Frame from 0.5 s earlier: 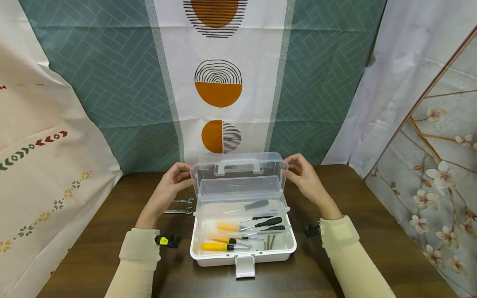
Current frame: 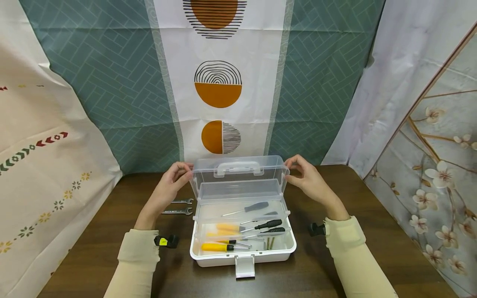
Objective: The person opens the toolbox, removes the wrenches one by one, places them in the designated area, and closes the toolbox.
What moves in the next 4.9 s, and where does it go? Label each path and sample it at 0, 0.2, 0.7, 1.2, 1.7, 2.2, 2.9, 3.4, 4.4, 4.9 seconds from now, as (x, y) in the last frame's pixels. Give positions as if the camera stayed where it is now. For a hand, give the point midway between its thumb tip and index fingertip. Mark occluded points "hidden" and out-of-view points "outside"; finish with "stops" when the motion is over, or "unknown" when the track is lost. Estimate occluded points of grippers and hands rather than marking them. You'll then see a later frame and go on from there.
white plastic toolbox with clear lid: (241, 213) (242, 213) (241, 214) (242, 214) (242, 215) (241, 216) (242, 220) (243, 224) stops
left hand: (189, 173) (192, 169) (210, 168) (218, 178) (219, 182) (219, 185) (220, 198) (221, 211) (220, 216) (220, 225)
right hand: (284, 174) (285, 175) (286, 178) (287, 180) (288, 173) (262, 182) (263, 194) (265, 207) (266, 216) (269, 214)

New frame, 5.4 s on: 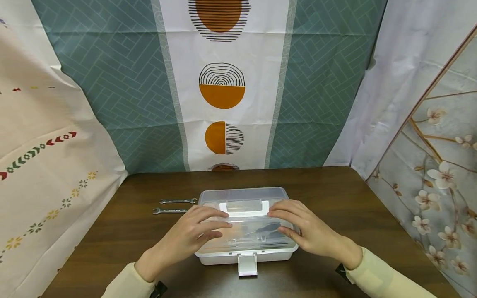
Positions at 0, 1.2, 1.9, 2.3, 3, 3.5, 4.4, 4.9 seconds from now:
left hand: (225, 232) (225, 244) (246, 264) (253, 278) (253, 277) (255, 284) (253, 257) (253, 257)
right hand: (271, 223) (267, 241) stops

